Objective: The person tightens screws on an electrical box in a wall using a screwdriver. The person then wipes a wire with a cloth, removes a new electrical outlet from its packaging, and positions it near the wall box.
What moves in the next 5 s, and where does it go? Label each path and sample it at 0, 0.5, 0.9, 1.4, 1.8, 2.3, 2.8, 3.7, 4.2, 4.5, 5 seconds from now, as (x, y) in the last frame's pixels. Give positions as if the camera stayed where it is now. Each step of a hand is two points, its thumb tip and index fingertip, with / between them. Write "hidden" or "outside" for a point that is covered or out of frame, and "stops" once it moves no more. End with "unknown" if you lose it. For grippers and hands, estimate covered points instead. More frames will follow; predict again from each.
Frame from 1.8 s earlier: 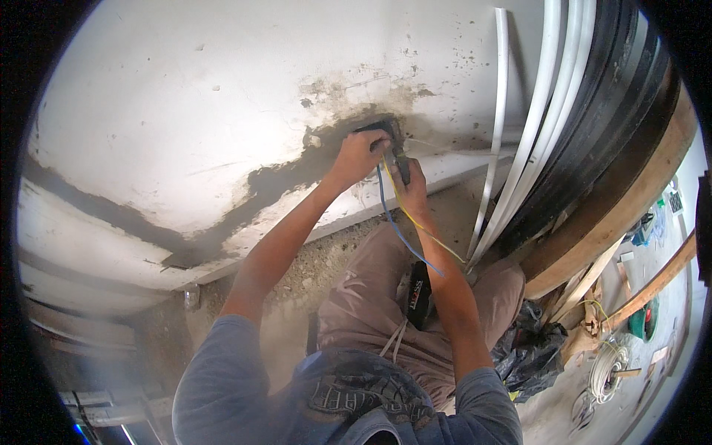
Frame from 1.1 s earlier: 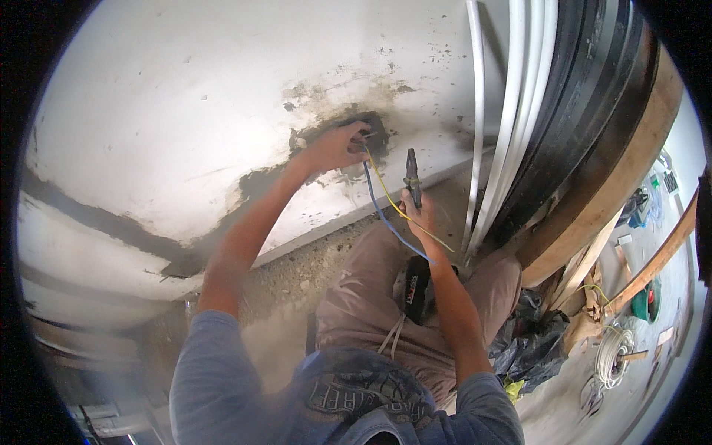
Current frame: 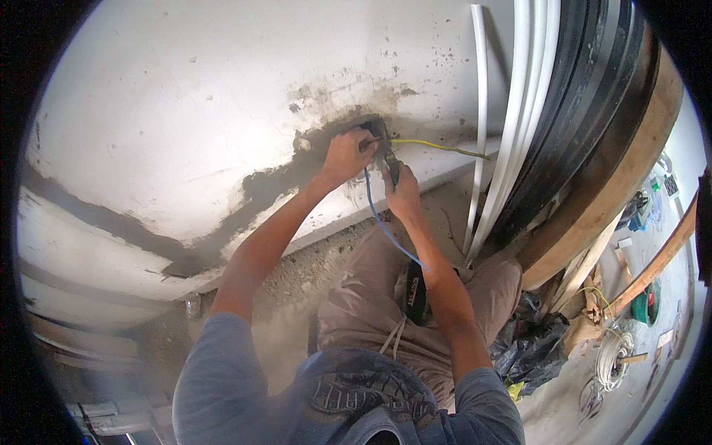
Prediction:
dark-handled pliers: (392, 160) (409, 185) (408, 200) (399, 170) (399, 168) (394, 158) (402, 196) (403, 243) stops
bunch of wire lengths: (432, 146) (401, 212) (441, 152) (442, 145) (443, 141) (448, 142) (441, 172) (429, 220) (435, 221) (430, 210) (480, 271)
left hand: (375, 145)/(370, 141) (365, 159)/(371, 140) (379, 144)/(367, 138) (373, 142)/(369, 140) (376, 142)/(367, 142) (376, 143)/(368, 143) (358, 186)/(358, 168) (338, 254)/(351, 259) (319, 277)/(327, 277) (335, 280)/(342, 284) (397, 227)/(398, 229)
right hand: (385, 169)/(393, 171) (399, 197)/(399, 207) (402, 215)/(406, 220) (394, 185)/(402, 184) (394, 183)/(403, 182) (389, 166)/(401, 162) (402, 209)/(409, 214) (411, 253)/(413, 244) (435, 235)/(440, 228) (433, 225)/(437, 212) (487, 291)/(481, 281)

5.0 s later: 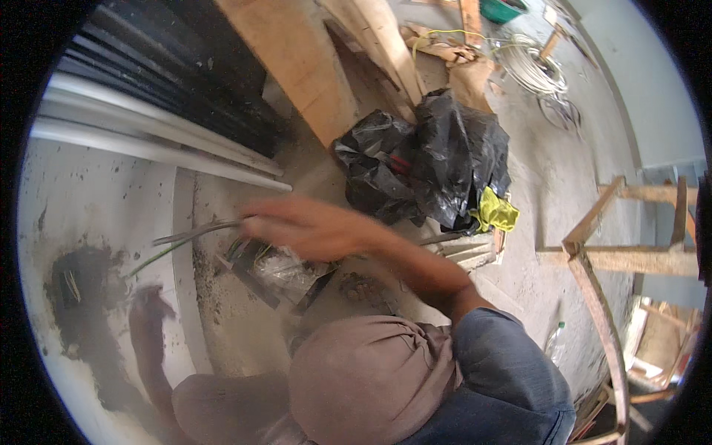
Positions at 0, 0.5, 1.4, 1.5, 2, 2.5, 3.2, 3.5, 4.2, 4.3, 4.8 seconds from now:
bunch of wire lengths: (206, 230) (404, 120) (464, 132) (462, 132) (449, 136) stops
white electrical outlet: hidden hidden hidden hidden (267, 265) (250, 252) (191, 248) (139, 246) (294, 271) (338, 254) (334, 228)
clear plastic wrapper: (284, 269) (284, 269) (284, 269) (284, 269) (272, 262) (271, 237) (214, 224) (167, 212) (195, 266) (192, 202) (294, 262)
white outlet cover frame: hidden hidden hidden hidden hidden (261, 244) (198, 241) (143, 240) (296, 269) (342, 251) (341, 225)
left hand: (155, 297)/(167, 289) (365, 233)/(372, 204) (240, 305)/(230, 303) (238, 307)/(229, 302) (241, 306)/(233, 297) (225, 275)/(214, 239) (148, 247)/(154, 235) (106, 253)/(112, 237) (136, 248)/(152, 238) (132, 232)/(140, 219) (291, 267)/(285, 246)
right hand: (252, 224)/(245, 218) (427, 129)/(424, 140) (478, 143)/(475, 128) (414, 163)/(408, 153) (279, 247)/(275, 240) (292, 189)/(275, 201) (277, 201)/(266, 202) (266, 369)/(248, 361) (306, 238)/(284, 244) (340, 242)/(320, 239) (351, 205)/(325, 199)

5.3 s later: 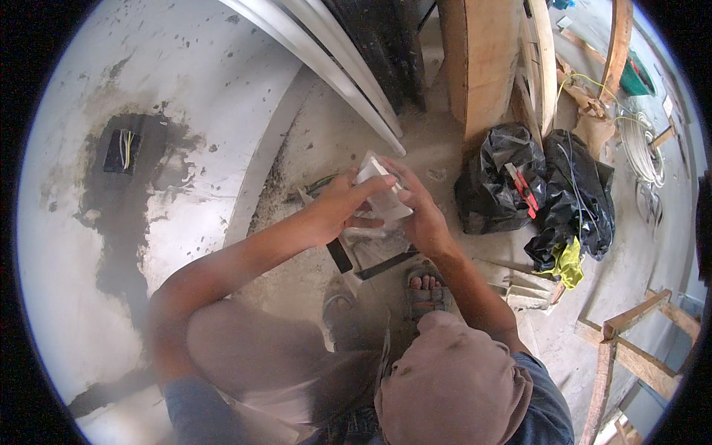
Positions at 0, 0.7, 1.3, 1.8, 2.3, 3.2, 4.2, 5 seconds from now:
white electrical outlet: (384, 190) (396, 217) (343, 190) (327, 191) (331, 186) (347, 171) (348, 167) (353, 161)
white outlet cover frame: (378, 192) (354, 225) (355, 241) (355, 241) (355, 241) (355, 241) hidden hidden
left hand: (386, 177)/(378, 176) (366, 213)/(362, 207) (333, 178)/(345, 179) (314, 179)/(327, 180) (309, 174)/(329, 173) (311, 165)/(336, 170) (305, 190)/(308, 180) (304, 150)/(358, 177)
right hand: (408, 186)/(384, 163) (411, 210)/(395, 194) (467, 157)/(460, 146) (439, 177)/(440, 172) (394, 190)/(390, 182) (382, 169)/(377, 165) (388, 168)/(384, 158) (386, 173)/(395, 160)

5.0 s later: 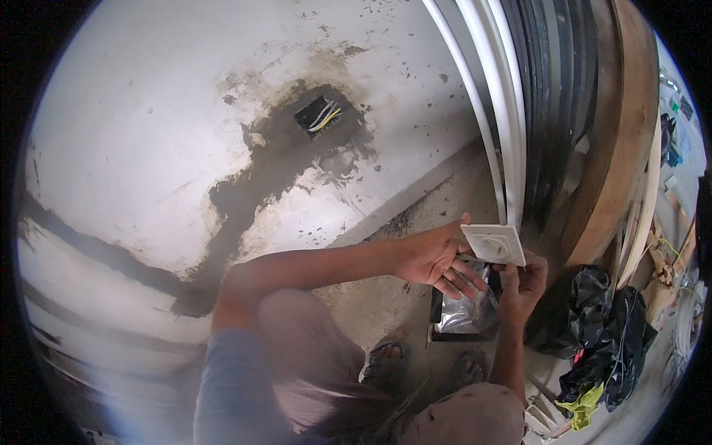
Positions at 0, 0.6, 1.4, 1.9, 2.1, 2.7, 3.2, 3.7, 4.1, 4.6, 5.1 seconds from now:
white electrical outlet: (493, 245) (456, 206) (392, 186) (364, 128) (344, 132) (304, 153) (333, 188) (371, 163) (370, 163) (361, 166) (359, 168)
left hand: (470, 218)/(487, 258) (437, 203)/(448, 169) (369, 188)/(378, 153) (338, 140)/(342, 96) (325, 141)/(328, 103) (276, 163)/(284, 144) (325, 171)/(355, 158) (332, 165)/(356, 160) (334, 171)/(352, 163) (329, 174)/(347, 163) (348, 186)/(347, 172)
right hand: (509, 265)/(519, 259) (507, 262)/(503, 259) (449, 222)/(445, 215) (400, 147)/(410, 143) (358, 149)/(376, 146) (336, 157)/(329, 157) (348, 166)/(341, 148) (381, 137)/(383, 141) (376, 137)/(381, 140) (370, 140)/(374, 144) (370, 163)/(374, 150)

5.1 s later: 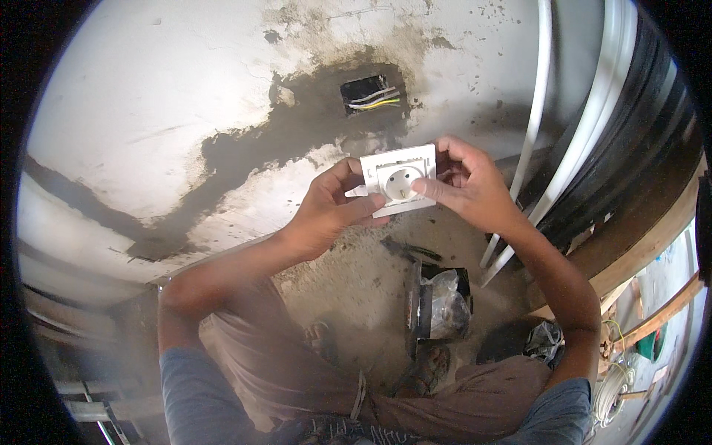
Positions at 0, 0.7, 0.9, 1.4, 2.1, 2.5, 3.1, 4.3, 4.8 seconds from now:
white electrical outlet: (399, 180) (417, 171) (419, 169) (425, 169) (422, 172) (430, 170) (424, 170) (398, 151) (396, 157)
left hand: (383, 197)/(380, 175) (370, 110)/(380, 114) (373, 106)/(378, 110) (386, 180)/(389, 174) (391, 101)/(389, 91) (368, 106)/(359, 105) (366, 97)/(373, 84) (356, 116)/(354, 112) (365, 106)/(358, 105)
right hand: (417, 182)/(422, 166) (436, 177)/(437, 159) (438, 176)/(439, 156) (441, 176)/(444, 156) (439, 180)/(441, 159) (445, 178)/(449, 157) (438, 176)/(443, 157) (408, 161)/(416, 143) (406, 163)/(413, 151)

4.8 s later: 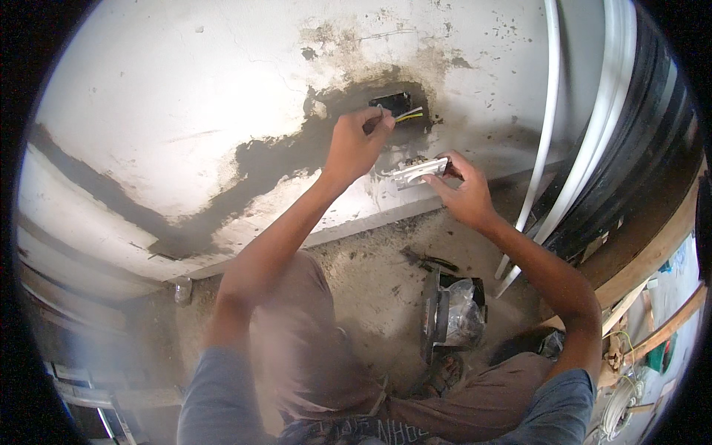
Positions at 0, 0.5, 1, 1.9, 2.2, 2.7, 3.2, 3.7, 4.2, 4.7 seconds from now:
white electrical outlet: (419, 170) (421, 171) (422, 169) (371, 183) (361, 178) (360, 182) (362, 185) (370, 189) (374, 188) (371, 172)
left hand: (392, 121)/(385, 120) (393, 131)/(383, 131) (389, 116)/(381, 108) (358, 184)/(366, 166) (348, 181)/(352, 170) (345, 182)/(347, 175) (349, 185)/(354, 173) (354, 188)/(361, 176) (359, 187)/(365, 174) (354, 181)/(365, 152)
right hand: (429, 176)/(435, 164) (429, 177)/(436, 164) (432, 175)/(439, 163) (433, 132)/(431, 122) (421, 136)/(414, 122) (424, 134)/(415, 114) (411, 145)/(415, 138) (391, 129)/(402, 118) (395, 111)/(405, 115) (400, 112)/(423, 117)

